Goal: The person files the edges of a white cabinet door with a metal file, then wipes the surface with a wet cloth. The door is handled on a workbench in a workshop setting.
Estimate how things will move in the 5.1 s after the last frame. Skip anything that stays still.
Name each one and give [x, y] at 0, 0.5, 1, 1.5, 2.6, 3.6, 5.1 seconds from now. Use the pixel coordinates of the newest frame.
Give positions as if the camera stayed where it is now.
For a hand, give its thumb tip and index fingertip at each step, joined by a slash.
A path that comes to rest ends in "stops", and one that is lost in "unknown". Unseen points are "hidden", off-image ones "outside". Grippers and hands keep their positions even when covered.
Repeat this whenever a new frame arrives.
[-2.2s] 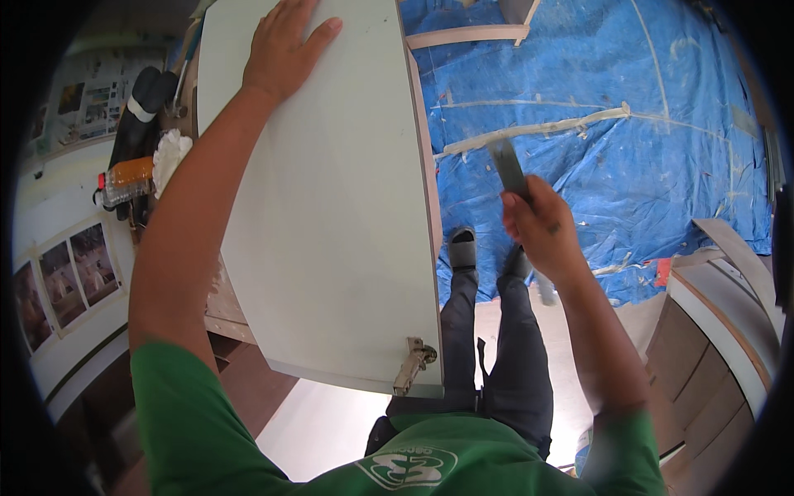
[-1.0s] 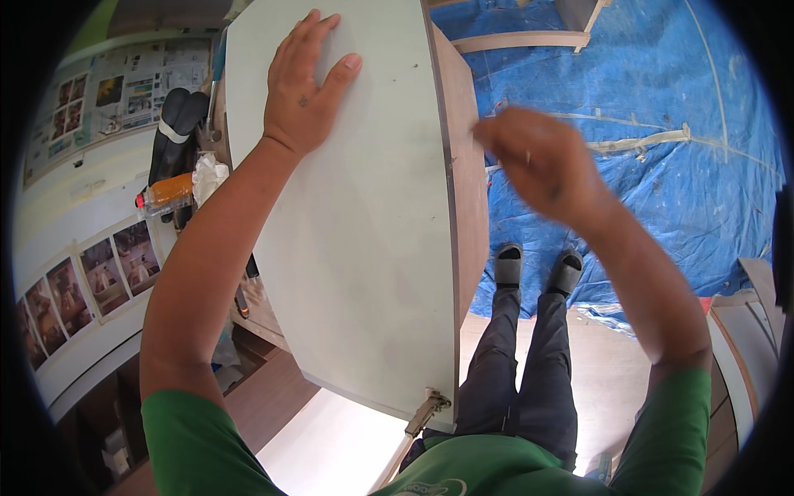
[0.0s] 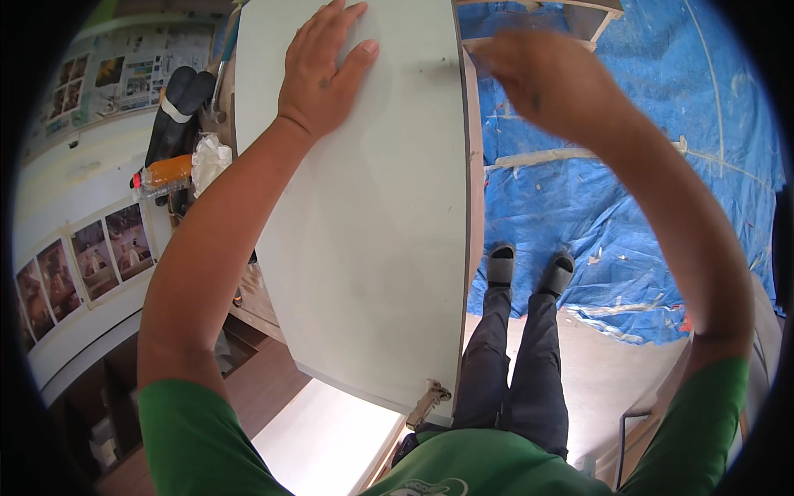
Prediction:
flat metal file: [527, 52] [522, 121] [512, 189] [496, 83] [531, 231] [578, 335] [595, 341]
left hand: [368, 45]/[367, 7] [369, 43]/[368, 5] [362, 45]/[359, 6] [361, 42]/[358, 5] [359, 43]/[356, 5] [367, 43]/[366, 3] [420, 78]/[439, 29]
right hand: [509, 76]/[489, 67] [490, 18]/[492, 25] [487, 198]/[469, 181] [469, 76]/[462, 76] [500, 245]/[480, 233] [545, 335]/[543, 329] [590, 308]/[586, 313]

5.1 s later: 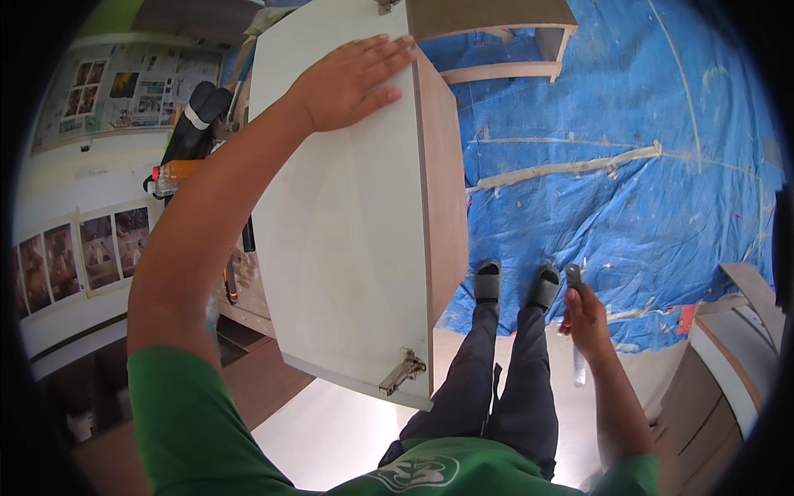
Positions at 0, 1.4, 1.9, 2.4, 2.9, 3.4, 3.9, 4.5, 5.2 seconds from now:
flat metal file: [577, 325] [509, 167] [502, 162] [467, 208] [456, 92] [458, 154] [456, 37] [451, 16] [453, 24]
left hand: [393, 89]/[407, 53] [353, 53]/[338, 32] [352, 55]/[339, 31] [351, 54]/[337, 31] [350, 56]/[335, 32] [351, 56]/[336, 34] stops
right hand: [567, 291]/[564, 299] [477, 150]/[486, 170] [491, 127]/[479, 154] [432, 227]/[448, 212] [412, 88]/[429, 95] [427, 164]/[448, 156] [416, 31]/[433, 46] [417, 12]/[430, 27] [418, 20]/[433, 34]

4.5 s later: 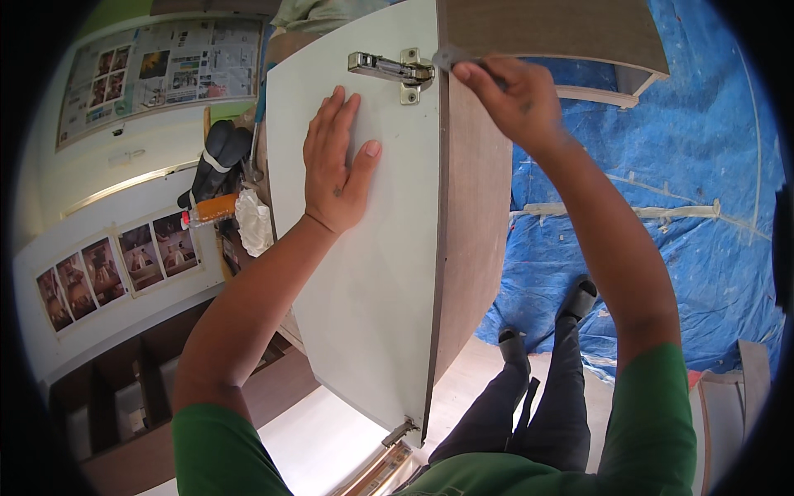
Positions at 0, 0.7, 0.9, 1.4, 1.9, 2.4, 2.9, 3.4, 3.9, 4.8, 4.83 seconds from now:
flat metal file: [502, 87] [504, 98] [487, 230] [506, 49] [505, 75] [515, 163] [494, 5] [505, 44] [488, 41] [507, 19] [506, 25]
right hand: [453, 84]/[472, 95] [454, 93]/[476, 106] [440, 209]/[463, 205] [457, 61]/[487, 74] [455, 59]/[477, 67] [466, 139]/[487, 145] outside/[474, 9] [448, 17]/[468, 36] outside/[447, 2] [475, 10]/[467, 3] [474, 15]/[465, 7]

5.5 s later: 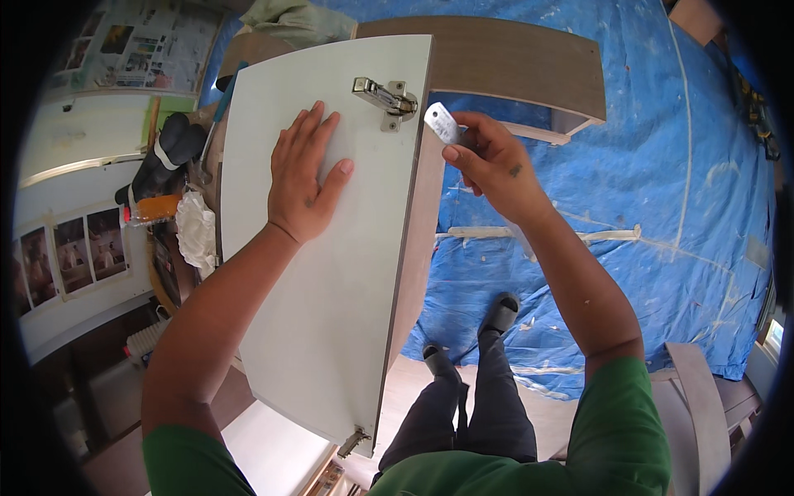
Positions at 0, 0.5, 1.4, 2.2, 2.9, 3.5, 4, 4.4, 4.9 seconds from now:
flat metal file: [484, 176] [489, 87] [475, 131] [468, 207] [500, 136] [488, 80] [516, 228] [505, 76] [492, 131]
right hand: [447, 146]/[445, 131] [453, 62]/[449, 56] [442, 117]/[439, 112] [429, 201]/[427, 193] [456, 138]/[448, 125] [456, 66]/[458, 69] [474, 219]/[478, 219] [460, 57]/[463, 59] [458, 137]/[448, 126]

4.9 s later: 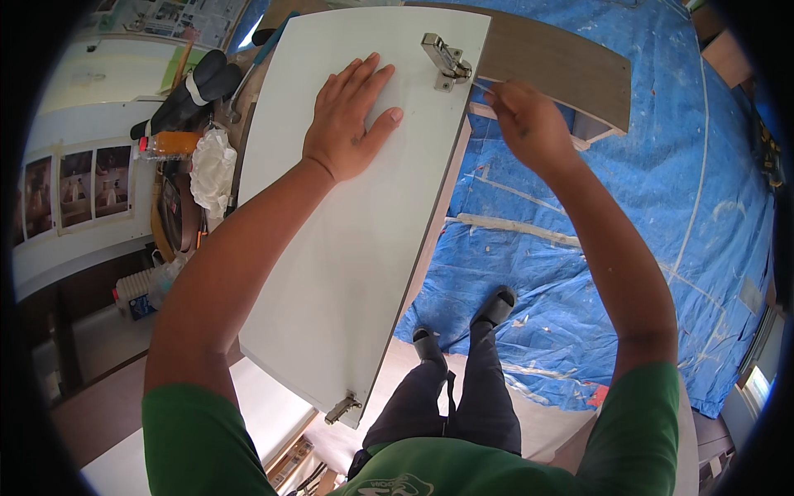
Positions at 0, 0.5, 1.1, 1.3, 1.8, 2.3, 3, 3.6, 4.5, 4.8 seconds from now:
flat metal file: [527, 114] [554, 284] [546, 452] [550, 398] [554, 339] [520, 327] [543, 262] [517, 84] [522, 104] [488, 217]
left hand: [396, 112]/[388, 68] [402, 110]/[390, 61] [474, 382]/[471, 356] [508, 401]/[505, 377] [521, 379]/[509, 379] [498, 370]/[484, 370] [452, 300]/[440, 264] [334, 223]/[310, 187] stops
right hand: [495, 114]/[488, 103] [537, 279]/[539, 285] [548, 402]/[544, 413] [569, 356]/[560, 367] [615, 314]/[613, 318] [514, 423]/[512, 425] [575, 210]/[554, 205] [497, 46]/[494, 42] [493, 89]/[483, 71] [469, 212]/[445, 199]

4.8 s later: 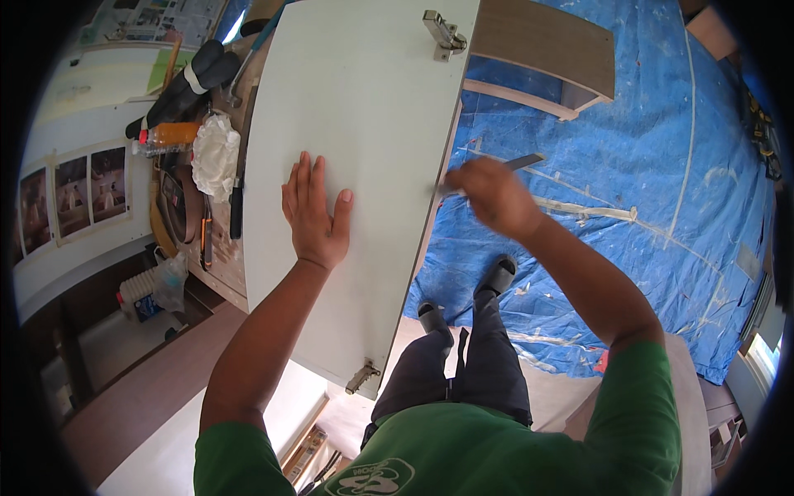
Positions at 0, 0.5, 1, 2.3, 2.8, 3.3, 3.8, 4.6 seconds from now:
flat metal file: [491, 174] [479, 200] [491, 110] [587, 356] [605, 364] [580, 392] [550, 421] [539, 424]
left hand: [344, 192]/[319, 159] [345, 190]/[320, 158] [350, 185]/[323, 151] [456, 274]/[477, 241] [396, 261]/[371, 221] [285, 269]/[260, 258] [297, 286]/[266, 269] [439, 330]/[450, 285]
right hand: [473, 171]/[451, 159] [460, 206]/[442, 196] [472, 109]/[466, 102] [571, 341]/[574, 344] [590, 362]/[593, 367] [572, 366]/[583, 369] [532, 411]/[538, 415] [546, 412]/[549, 416]

